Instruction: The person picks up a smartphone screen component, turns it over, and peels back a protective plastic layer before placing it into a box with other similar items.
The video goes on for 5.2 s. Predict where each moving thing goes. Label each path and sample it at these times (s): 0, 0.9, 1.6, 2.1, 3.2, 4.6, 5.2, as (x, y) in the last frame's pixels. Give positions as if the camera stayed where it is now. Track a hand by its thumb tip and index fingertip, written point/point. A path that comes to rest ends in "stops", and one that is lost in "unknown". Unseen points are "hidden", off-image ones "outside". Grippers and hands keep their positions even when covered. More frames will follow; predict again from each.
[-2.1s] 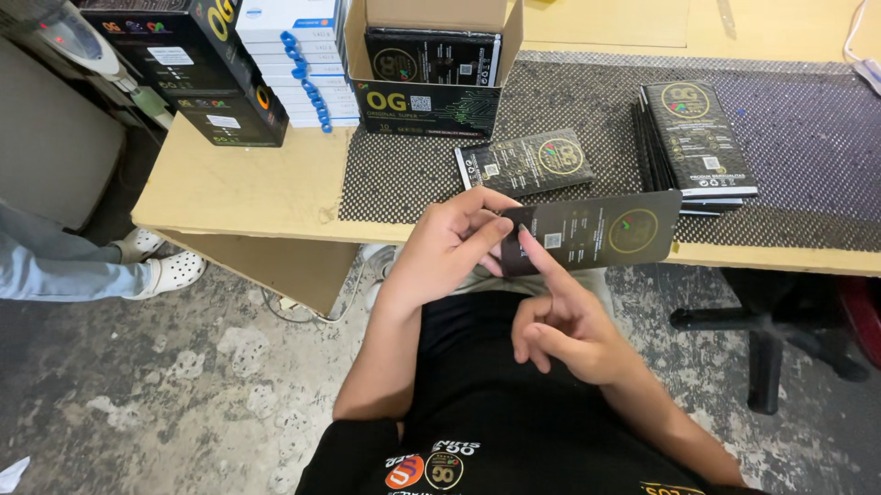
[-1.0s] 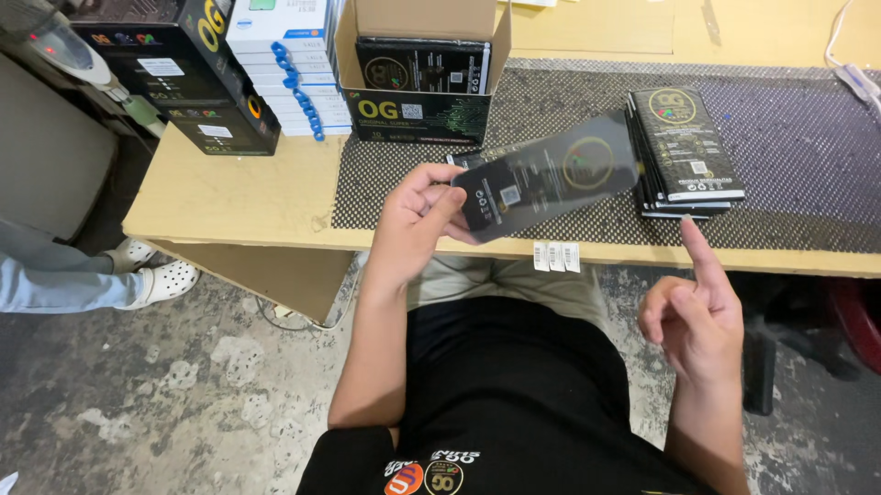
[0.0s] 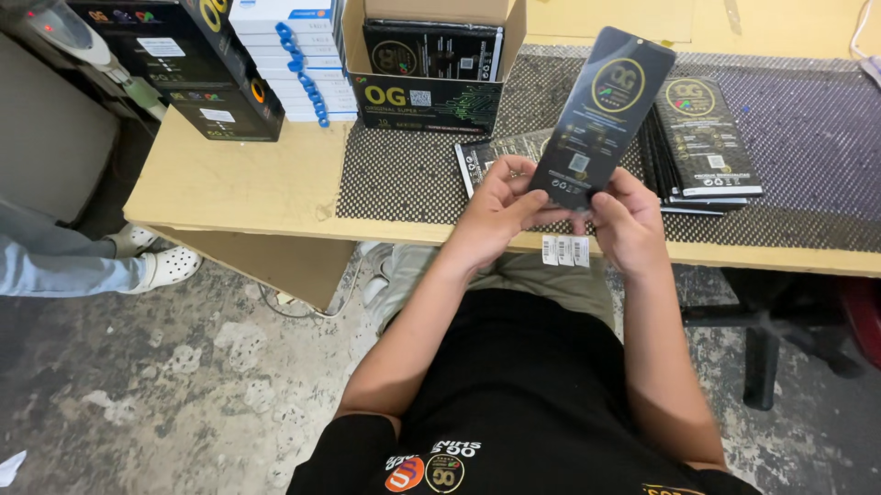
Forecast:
smartphone screen with orange flex cable: (602, 121) (603, 126) (590, 127) (591, 126) (590, 122) (592, 179) (636, 128)
left hand: (542, 195)/(535, 172) (547, 207)/(534, 166) (537, 195)/(534, 158) (537, 194)/(535, 154) (536, 194)/(535, 149) (579, 133)/(595, 114) (605, 220)/(611, 139)
right hand: (590, 198)/(584, 175) (581, 196)/(579, 184) (559, 210)/(570, 175) (573, 201)/(571, 178) (562, 212)/(570, 170) (574, 212)/(576, 202) (622, 182)/(603, 153)

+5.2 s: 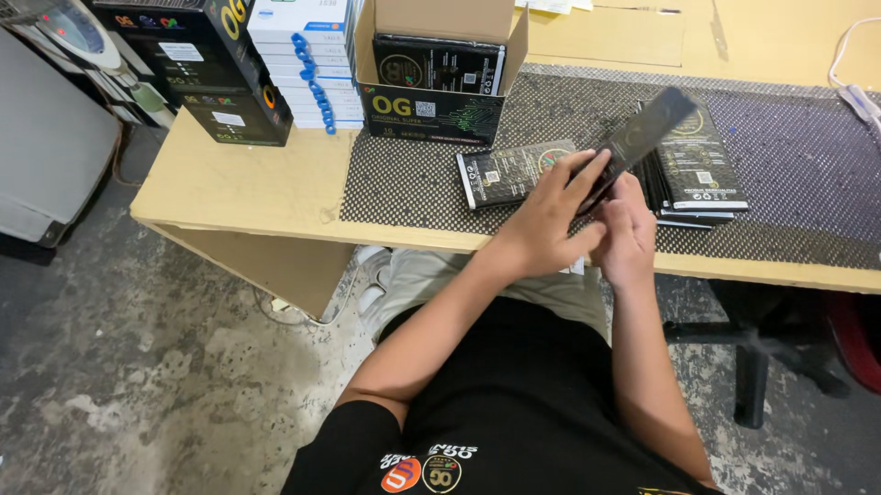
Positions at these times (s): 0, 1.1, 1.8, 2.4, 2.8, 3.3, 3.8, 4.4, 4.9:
smartphone screen with orange flex cable: (630, 144) (571, 141) (573, 147) (567, 143) (567, 138) (574, 145) (577, 185) (565, 172) (538, 154)
left hand: (601, 231)/(608, 154) (570, 229)/(564, 137) (556, 207)/(551, 139) (566, 209)/(551, 134) (566, 207)/(545, 137) (571, 226)/(554, 130) (539, 275)/(536, 171) (527, 261)/(516, 165) (520, 230)/(502, 137)
right hand: (617, 194)/(599, 167) (572, 233)/(574, 230) (564, 233)/(571, 240) (560, 229)/(566, 223) (559, 225)/(566, 216) (568, 247)/(568, 242) (542, 307)/(551, 291) (528, 316)/(546, 316) (529, 289)/(544, 293)

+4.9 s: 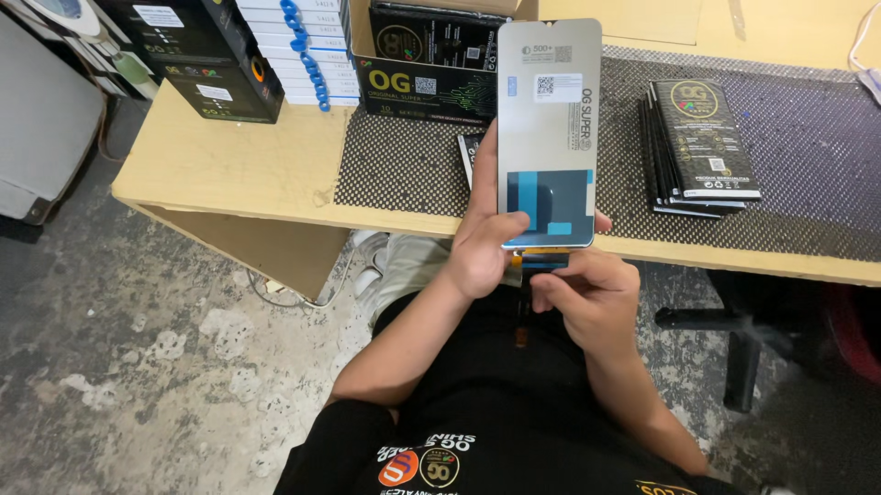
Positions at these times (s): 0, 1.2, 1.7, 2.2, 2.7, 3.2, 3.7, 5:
smartphone screen with orange flex cable: (549, 135) (508, 112) (532, 119) (536, 126) (579, 186) (564, 138) (565, 141) (566, 151)
left hand: (528, 218)/(511, 115) (502, 186)/(480, 96) (523, 192)/(506, 102) (525, 202)/(511, 109) (561, 273)/(551, 166) (548, 212)/(533, 126) (563, 215)/(531, 127) (556, 227)/(545, 135)
right hand: (534, 278)/(550, 282) (527, 348)/(536, 333) (558, 304)/(564, 280) (564, 289)/(571, 268) (614, 150)/(603, 145) (543, 239)/(610, 124) (549, 231)/(610, 124) (574, 235)/(591, 154)

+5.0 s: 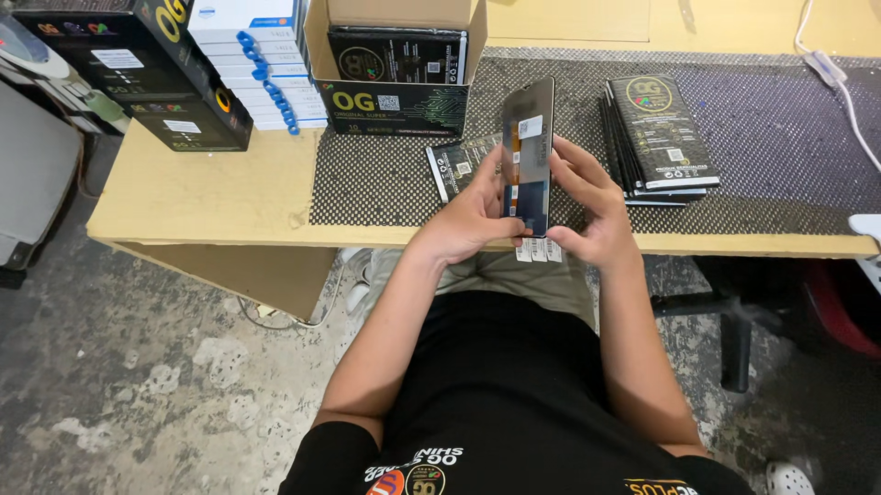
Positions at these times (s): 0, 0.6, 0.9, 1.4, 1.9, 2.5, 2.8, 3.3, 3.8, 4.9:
smartphone screen with orange flex cable: (527, 157) (536, 173) (540, 183) (543, 193) (557, 185) (551, 171) (548, 160) (555, 155) (553, 160) (562, 190)
left hand: (527, 230)/(509, 142) (530, 245)/(515, 140) (526, 263)/(524, 151) (520, 275)/(530, 159) (539, 250)/(527, 142) (532, 241)/(513, 141) (534, 231)/(513, 140) (552, 242)/(515, 138) (545, 248)/(529, 167) (567, 269)/(544, 172)
right hand: (541, 238)/(549, 158) (550, 217)/(570, 137) (558, 183)/(588, 93) (579, 143)/(583, 125) (616, 135)/(593, 126) (614, 117)/(562, 106) (527, 186)/(546, 150) (530, 165)/(553, 142) (536, 168)/(551, 150) (563, 213)/(559, 175)

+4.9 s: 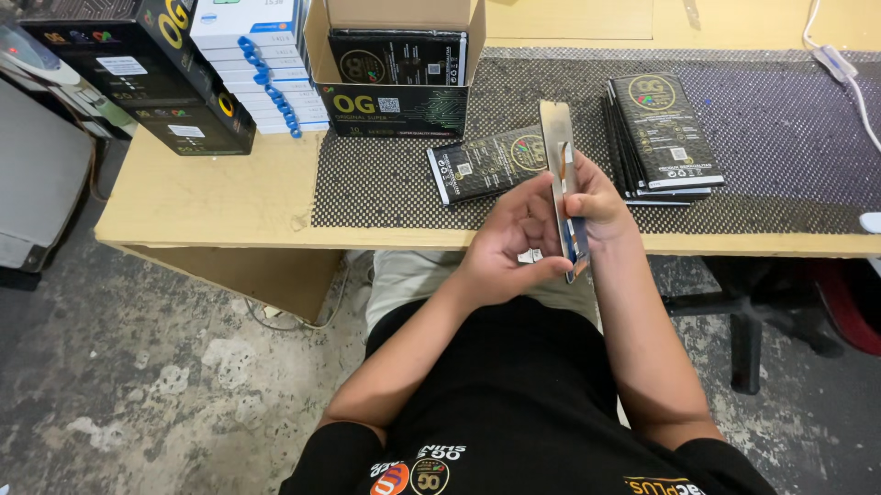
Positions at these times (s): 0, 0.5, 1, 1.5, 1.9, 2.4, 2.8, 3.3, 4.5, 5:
smartphone screen with orange flex cable: (564, 190) (563, 212) (559, 224) (557, 231) (556, 242) (556, 244) (571, 172) (530, 145) (511, 150) (515, 154)
left hand: (570, 270)/(546, 172) (557, 217)/(517, 126) (546, 166)/(546, 177) (531, 197)/(522, 217) (533, 218)/(509, 234) (532, 224)/(510, 238) (546, 224)/(546, 171) (536, 251)/(523, 138) (538, 264)/(490, 148) (540, 261)/(495, 148)
right hand: (565, 213)/(561, 175) (565, 248)/(556, 200) (557, 256)/(530, 233) (530, 259)/(542, 251) (534, 264)/(545, 263) (535, 259)/(536, 244) (540, 192)/(563, 149) (539, 113)/(533, 101) (562, 162)/(561, 118) (580, 268)/(561, 267)

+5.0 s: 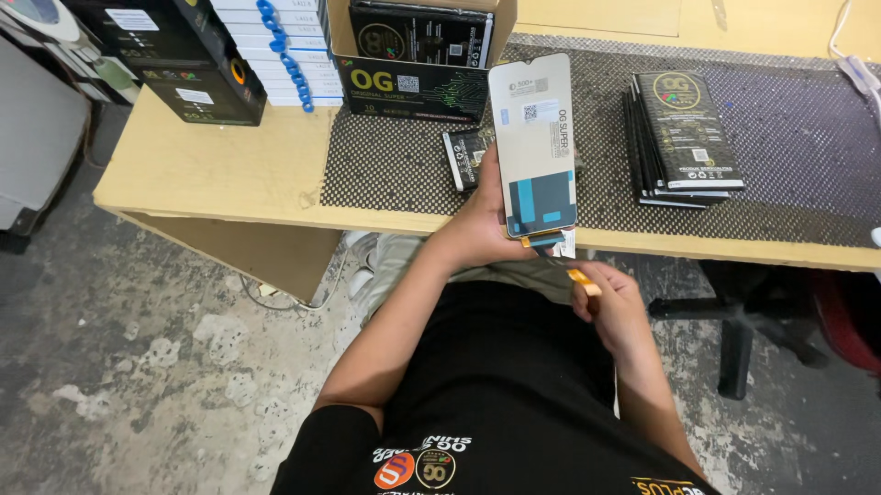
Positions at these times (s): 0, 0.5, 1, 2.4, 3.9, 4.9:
smartphone screen with orange flex cable: (534, 146) (534, 147) (536, 148) (541, 160) (540, 157) (582, 119)
small white barcode sticker: (567, 243) (567, 242) (604, 223) (533, 166) (522, 169) hidden
left hand: (551, 256)/(515, 138) (552, 260)/(515, 141) (552, 261)/(519, 138) (550, 256)/(524, 143) (547, 256)/(515, 146) (565, 192)/(567, 112)
right hand: (587, 266)/(568, 264) (577, 252)/(566, 250) (609, 237)/(604, 243) (521, 158)/(553, 161) (544, 165)/(583, 121) (548, 205)/(576, 151)

